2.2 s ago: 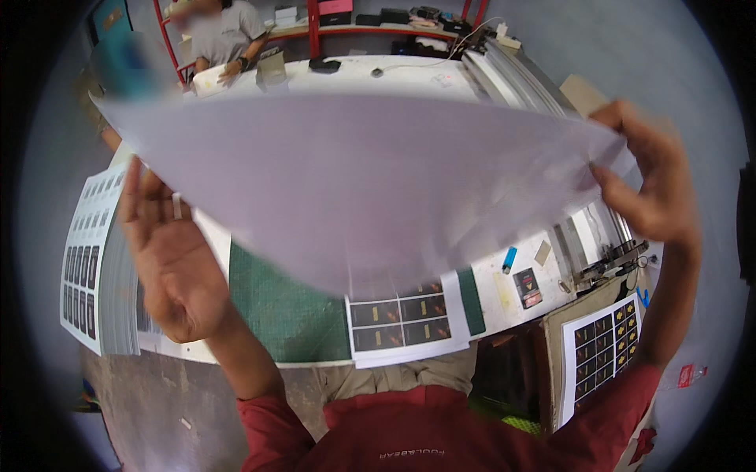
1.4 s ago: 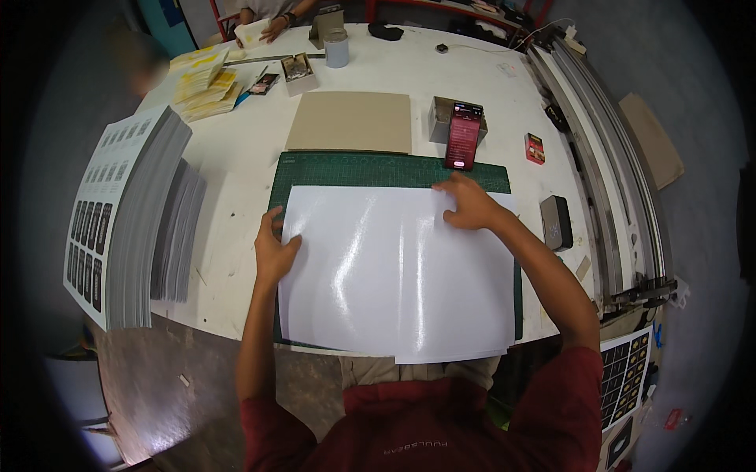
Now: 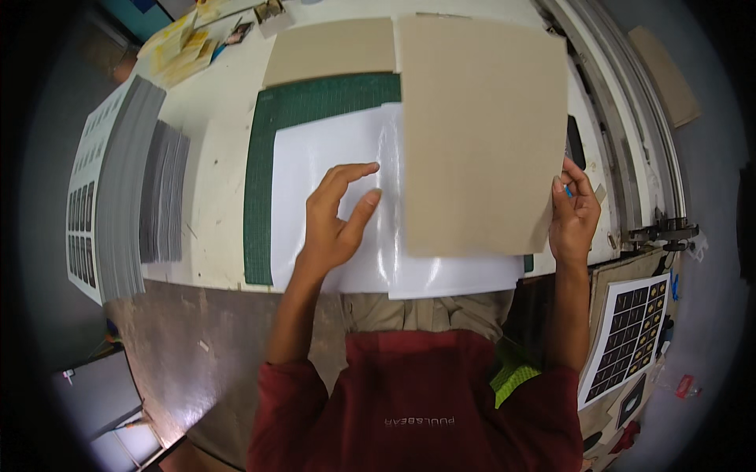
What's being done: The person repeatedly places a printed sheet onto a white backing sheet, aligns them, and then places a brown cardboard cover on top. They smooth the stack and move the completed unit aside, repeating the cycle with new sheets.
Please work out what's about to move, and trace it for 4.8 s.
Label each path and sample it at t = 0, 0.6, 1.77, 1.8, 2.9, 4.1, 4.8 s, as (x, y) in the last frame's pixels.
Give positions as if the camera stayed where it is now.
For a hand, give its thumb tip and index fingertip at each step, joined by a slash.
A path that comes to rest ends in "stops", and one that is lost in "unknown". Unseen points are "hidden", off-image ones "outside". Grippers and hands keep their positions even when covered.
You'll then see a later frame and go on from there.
printed sheet with black and gold labels: (387, 206) (387, 206) (387, 206) (387, 206) (363, 202) (446, 183) (457, 186)
brown cardboard sheet: (478, 139) (452, 195) (449, 195) (450, 195) (450, 194) hidden hidden
left hand: (379, 198)/(371, 167) (398, 260)/(391, 214) (399, 259)/(399, 222) (399, 260)/(399, 222) (331, 286)/(251, 294) (510, 209)/(509, 166) (462, 326)/(472, 297)
right hand: (555, 181)/(560, 158) (516, 207)/(518, 190) (514, 209)/(513, 193) (514, 209)/(513, 193) (458, 254)/(464, 231) (465, 279)/(477, 256) (623, 372)/(622, 390)

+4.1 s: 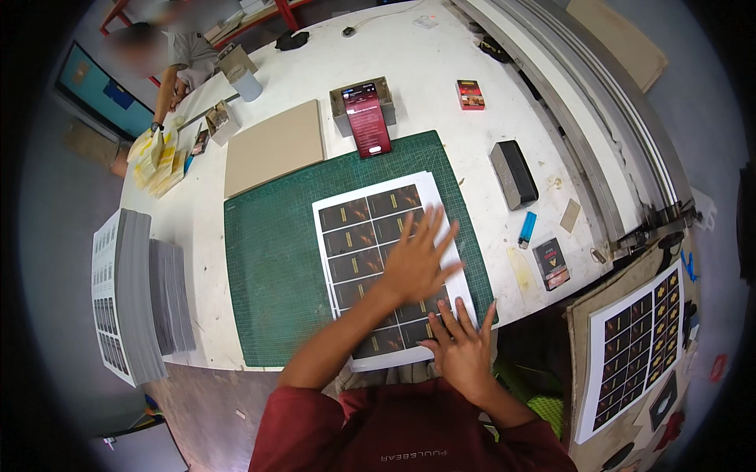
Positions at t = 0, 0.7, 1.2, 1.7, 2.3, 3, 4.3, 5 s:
printed sheet with black and gold labels: (635, 348) (639, 341) (650, 348) hidden (658, 110) (564, 108) (321, 283) (317, 290)
left hand: (460, 267)/(452, 222) (418, 391)/(419, 367) (468, 431)/(485, 412) (535, 276)/(554, 250) (621, 131)/(609, 140) (476, 104)/(476, 101) (256, 271)/(242, 248) (249, 314)/(226, 295)
right hand: (426, 344)/(434, 320) (653, 372)/(657, 389) (669, 392)/(672, 394) unknown

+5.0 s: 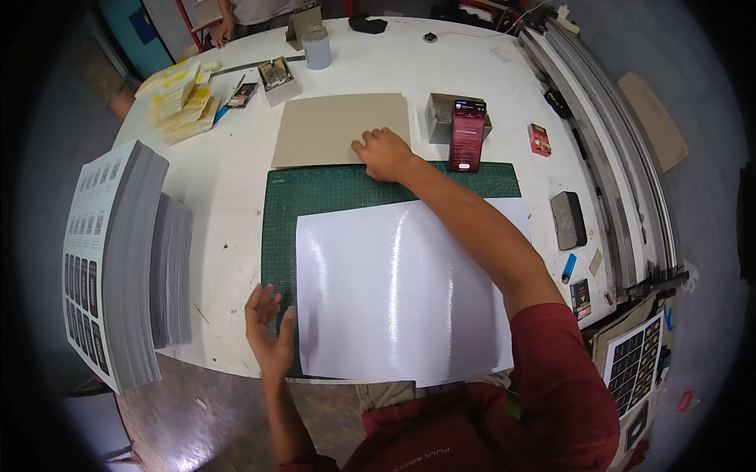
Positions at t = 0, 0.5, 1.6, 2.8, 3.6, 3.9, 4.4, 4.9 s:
printed sheet with black and gold labels: (408, 293) (408, 293) (408, 293) (408, 293) (408, 293) (402, 295) (474, 283) (475, 285)
brown cardboard sheet: (343, 130) (479, 126) (477, 285) (474, 285) (470, 281) (470, 281) hidden hidden
left hand: (289, 313)/(259, 285) (362, 293)/(344, 261) (428, 351)/(423, 316) (429, 350)/(429, 320) (400, 374)/(388, 347) (355, 374)/(301, 380) (472, 323)/(439, 264) (497, 301)/(463, 244)
right hand: (372, 161)/(362, 145) (571, 175)/(575, 146) (528, 292)/(530, 275) (525, 293)/(527, 277) (473, 330)/(479, 310) (476, 334)/(480, 315) (582, 292)/(585, 274) (492, 355)/(503, 323)

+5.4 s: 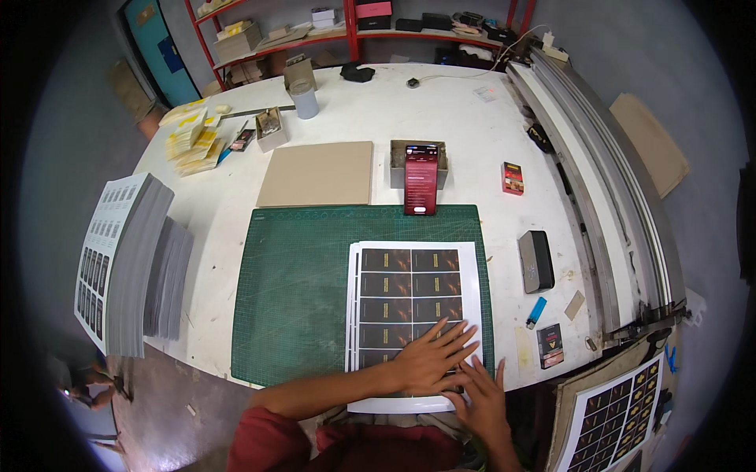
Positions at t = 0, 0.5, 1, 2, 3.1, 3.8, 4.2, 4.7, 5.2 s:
printed sheet with black and gold labels: (416, 316) (415, 332) (415, 332) (415, 332) (415, 332) hidden hidden hidden hidden
printed sheet with black and gold labels: (614, 419) (614, 426) (607, 427) (722, 275) (582, 217) (355, 284) (363, 322) (334, 330) (333, 325)
left hand: (466, 378)/(476, 338) (455, 277)/(433, 232) (441, 279)/(421, 235) (588, 284)/(600, 247) (553, 222)/(547, 216) (205, 280)/(187, 232) (273, 303)/(268, 276) (264, 330)/(239, 309) (267, 363)/(249, 344)
right hand: (452, 398)/(461, 378) (621, 445)/(629, 450) (610, 461)/(617, 467) unknown

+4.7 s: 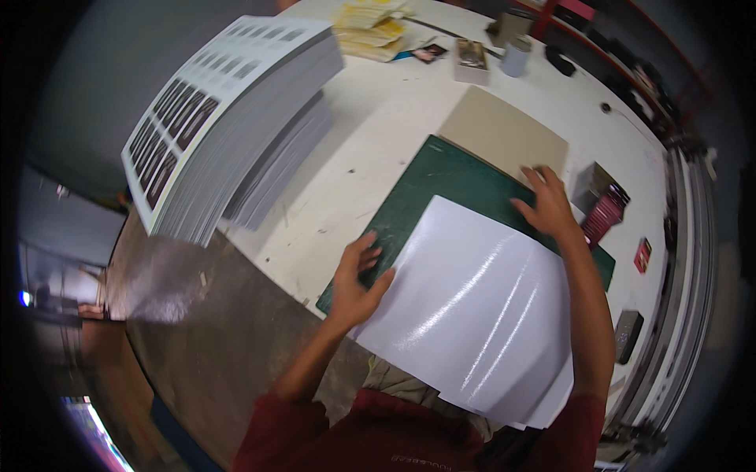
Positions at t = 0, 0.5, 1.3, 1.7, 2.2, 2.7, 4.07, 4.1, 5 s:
printed sheet with black and gold labels: (472, 313) (487, 313) (487, 313) (487, 313) (487, 313) (487, 313) (534, 343) (536, 343) (547, 336)
brown cardboard sheet: (504, 136) (514, 133) (551, 345) (542, 344) (542, 344) (540, 344) hidden hidden hidden
left hand: (390, 274)/(371, 237) (384, 317)/(375, 288) (475, 370)/(490, 337) (467, 376)/(487, 339) (470, 376)/(491, 348) (471, 375)/(491, 348) (518, 371)/(537, 311) (518, 371)/(537, 312) (592, 330)/(601, 283)
right hand: (520, 201)/(530, 167) (545, 171)/(543, 149) (590, 360)/(597, 344) (582, 363)/(590, 347) (580, 361)/(588, 347) (577, 359)/(585, 347) (585, 422)/(599, 411) (573, 426)/(587, 415) outside

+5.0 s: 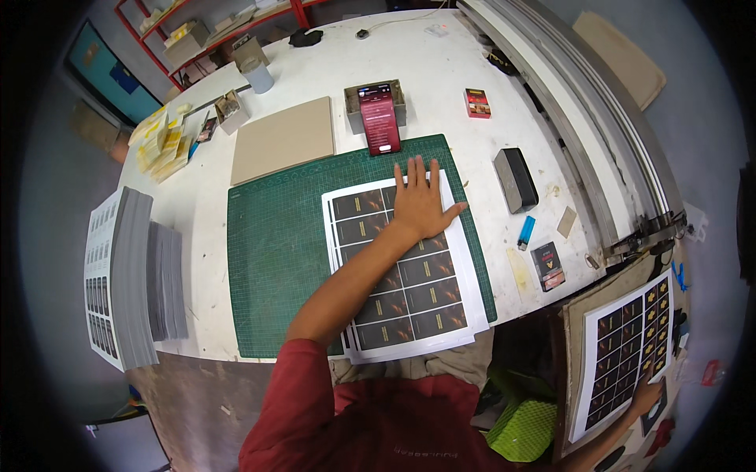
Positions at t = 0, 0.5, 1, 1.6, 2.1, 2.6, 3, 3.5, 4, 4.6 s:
printed sheet with black and gold labels: (626, 352) (630, 354) (674, 338) (676, 125) (596, 132) (508, 144) (287, 256) (356, 280) stops
left hand: (464, 207)/(435, 165) (478, 275)/(470, 246) (491, 278)/(499, 238) (615, 165)/(605, 160) (571, 148)/(565, 146) (399, 144)/(397, 135) (165, 329)/(147, 258) (253, 283)/(233, 258) (258, 272)/(241, 248) (251, 307)/(232, 290)
right hand: (647, 372)/(653, 380) (644, 375)/(649, 391) (705, 386)/(707, 382) (712, 160)/(714, 165) (677, 163)/(683, 169) (632, 195)/(633, 176) (608, 126)/(573, 80) (382, 192)/(374, 182) (393, 193)/(385, 181) (304, 173)/(301, 152)

